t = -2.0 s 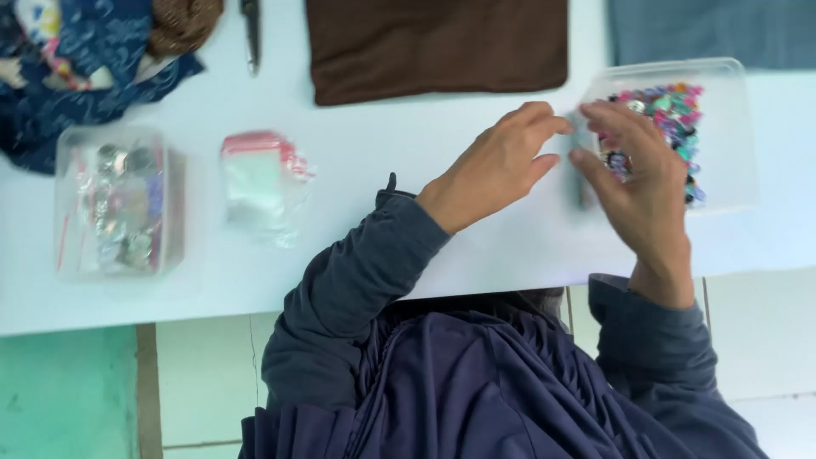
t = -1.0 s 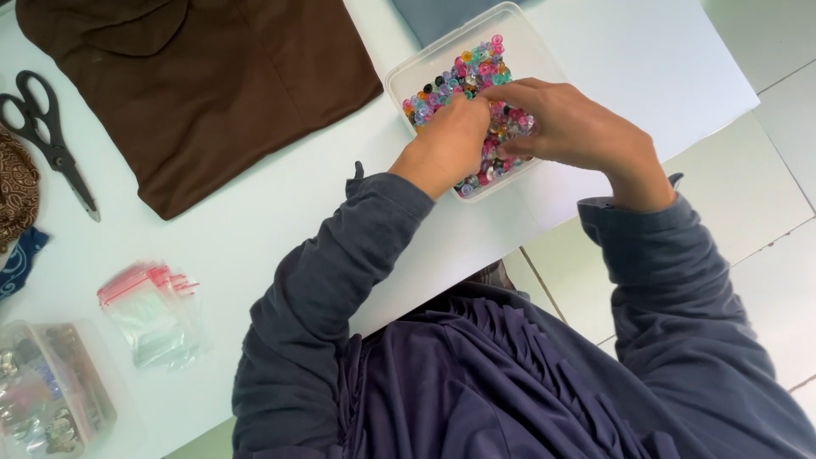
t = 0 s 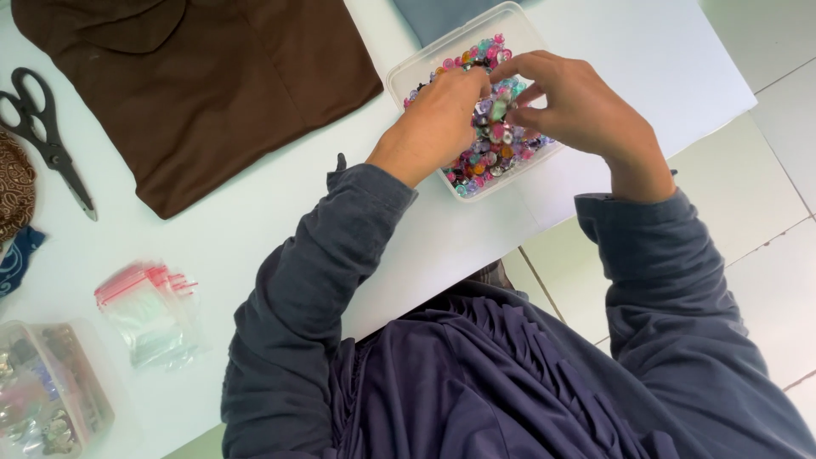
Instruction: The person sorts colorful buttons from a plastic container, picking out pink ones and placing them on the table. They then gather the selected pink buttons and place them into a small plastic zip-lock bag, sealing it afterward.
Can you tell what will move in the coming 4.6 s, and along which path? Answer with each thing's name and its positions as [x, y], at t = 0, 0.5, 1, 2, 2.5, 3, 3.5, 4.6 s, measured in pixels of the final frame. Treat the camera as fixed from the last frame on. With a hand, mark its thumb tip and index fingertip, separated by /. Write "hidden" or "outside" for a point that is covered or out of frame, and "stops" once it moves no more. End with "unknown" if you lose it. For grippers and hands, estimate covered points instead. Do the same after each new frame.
left hand: [453, 124]/[483, 99] [435, 105]/[449, 111] [465, 103]/[476, 84] [477, 102]/[492, 96] [469, 159]/[469, 162] [453, 74]/[461, 73] [466, 99]/[457, 107] [329, 196]/[332, 188]
right hand: [513, 116]/[489, 85] [537, 102]/[507, 62] [516, 105]/[464, 83] [528, 93]/[485, 87] [515, 139]/[481, 152] [533, 79]/[499, 88] [485, 97]/[477, 97] [336, 183]/[342, 185]

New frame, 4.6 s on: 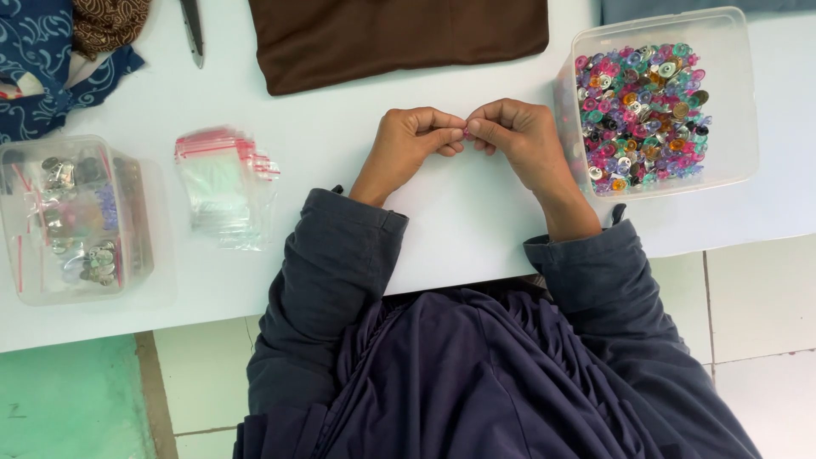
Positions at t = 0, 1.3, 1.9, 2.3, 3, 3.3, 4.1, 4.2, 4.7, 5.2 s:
small pink button: hidden hidden hidden [636, 54] [468, 99] [459, 113] [453, 131] [454, 132] stops
left hand: [462, 133]/[466, 126] [567, 97]/[581, 91] [580, 65]/[595, 76] [593, 65]/[620, 66] [480, 103]/[487, 62] [455, 120]/[460, 79] [457, 142]/[466, 99] [456, 144]/[468, 99] [455, 144]/[459, 91] [494, 100]/[513, 78]
right hand: [469, 123]/[471, 127] [588, 162]/[582, 150] [629, 85]/[619, 85] [631, 60]/[639, 55] [476, 95]/[475, 88] [466, 114]/[456, 108] [468, 128]/[461, 127] [467, 130]/[461, 130] [468, 127]/[459, 119] [554, 112]/[550, 108]

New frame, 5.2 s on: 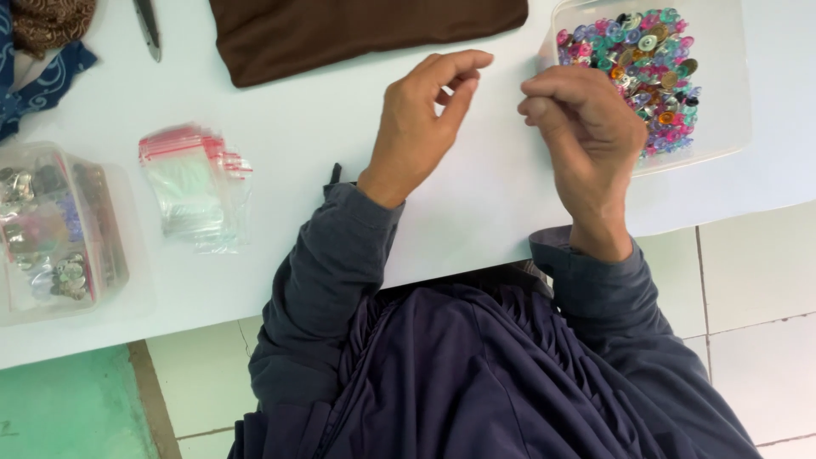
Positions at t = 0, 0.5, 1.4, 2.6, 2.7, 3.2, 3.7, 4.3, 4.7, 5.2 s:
small pink button: hidden hidden [516, 75] [449, 111] [444, 120] [455, 120] stops
small pink button: hidden hidden hidden hidden hidden hidden hidden hidden [665, 83] [483, 81]
left hand: [471, 84]/[489, 59] [588, 84]/[600, 87] [518, 86]/[519, 80] [447, 133]/[444, 110] [445, 131]/[438, 115] [444, 131]/[439, 114] [571, 122]/[579, 109] [603, 101]/[598, 114] [679, 82]/[665, 88] [487, 82]/[476, 102]
right hand: [533, 94]/[529, 89] [642, 83]/[634, 66] [523, 79]/[520, 38] [456, 118]/[448, 111] [454, 122]/[442, 120] [458, 120]/[445, 104] [606, 121]/[596, 103] [643, 105]/[625, 104] [674, 85]/[673, 57] [487, 84]/[478, 53]

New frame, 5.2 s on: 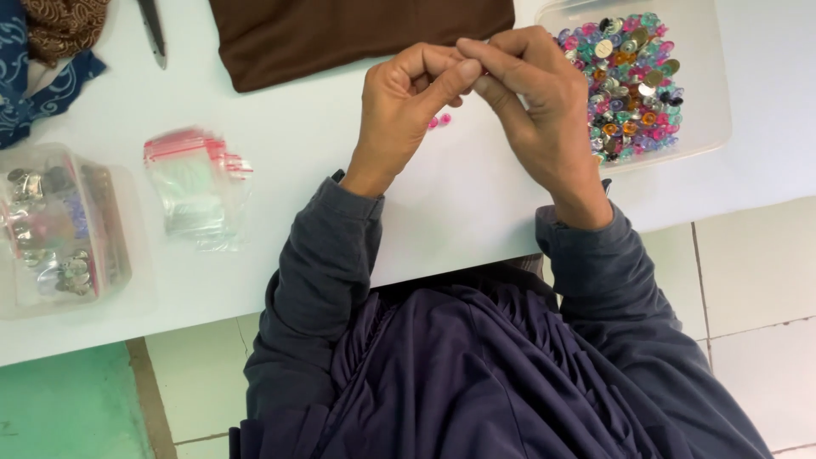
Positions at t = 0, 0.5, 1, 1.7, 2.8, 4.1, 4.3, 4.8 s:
small pink button: [471, 71] [446, 116] [450, 116] [454, 110] stops
small pink button: hidden hidden hidden hidden [616, 85] [654, 79] [636, 84] [535, 99]
left hand: [472, 68]/[463, 89] [435, 119]/[433, 117] [440, 120]/[440, 98] [448, 117]/[440, 101] [610, 87]/[603, 95] [664, 76]/[672, 71] [638, 85]/[661, 67] [532, 99]/[540, 92]
right hand: [473, 72]/[463, 41] [445, 110]/[438, 105] [454, 108]/[452, 98] [465, 114]/[457, 102] [635, 91]/[624, 87] [666, 76]/[671, 58] [648, 85]/[664, 59] [532, 105]/[552, 71]

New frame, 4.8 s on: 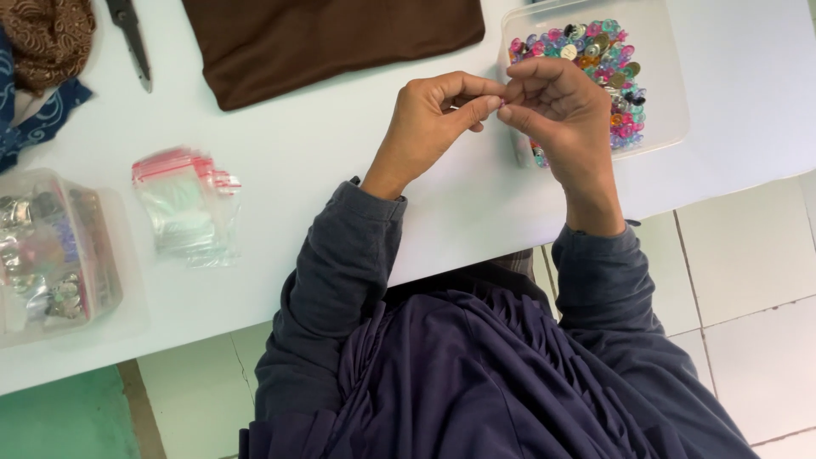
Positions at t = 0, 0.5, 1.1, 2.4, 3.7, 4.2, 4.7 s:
small pink button: [502, 102] [398, 127] [432, 131] stops
left hand: [497, 102]/[505, 94] [399, 123]/[402, 118] [428, 131]/[420, 116] [539, 77]/[556, 68] [599, 91]/[591, 100] [590, 89]/[623, 53] [597, 91]/[622, 40]
right hand: [499, 107]/[514, 75] [403, 133]/[394, 114] [442, 131]/[424, 106] [571, 84]/[562, 67] [590, 100]/[600, 101] [598, 91]/[603, 99] [600, 100]/[601, 90]

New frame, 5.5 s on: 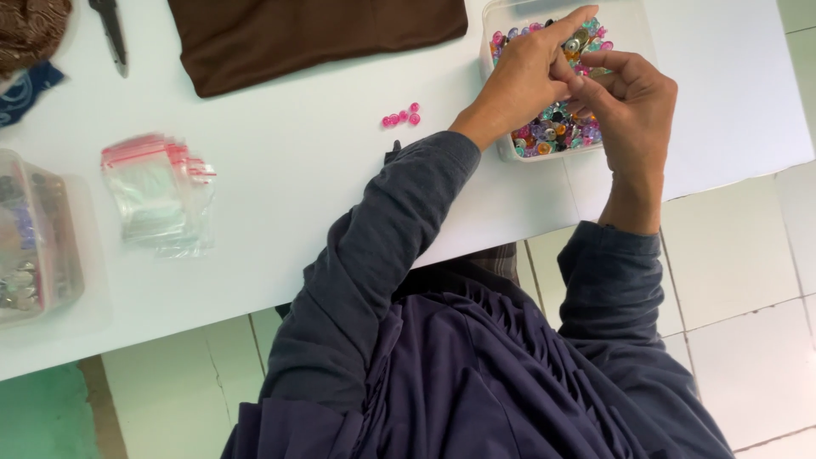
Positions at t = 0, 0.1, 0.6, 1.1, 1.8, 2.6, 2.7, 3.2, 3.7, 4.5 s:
small pink button: [570, 87] [579, 78] [577, 76] [586, 58] [561, 74] [560, 64] [535, 62] [404, 126] [389, 119] [390, 98]
left hand: [578, 90]/[592, 6] [566, 86]/[594, 2] [572, 76]/outside [584, 62]/outside [557, 73]/[568, 5] [547, 48]/outside [512, 35]/outside [371, 121]/[378, 104] [381, 127]/[381, 104] [500, 63]/[516, 33]
right hand: [568, 75]/[579, 63] [582, 75]/[581, 60] [579, 76]/[605, 29] [589, 71]/[614, 14] [548, 85]/[559, 63] [557, 73]/[566, 65] [535, 70]/[541, 62] [409, 131]/[408, 119] [397, 122]/[392, 115] [532, 80]/[527, 64]

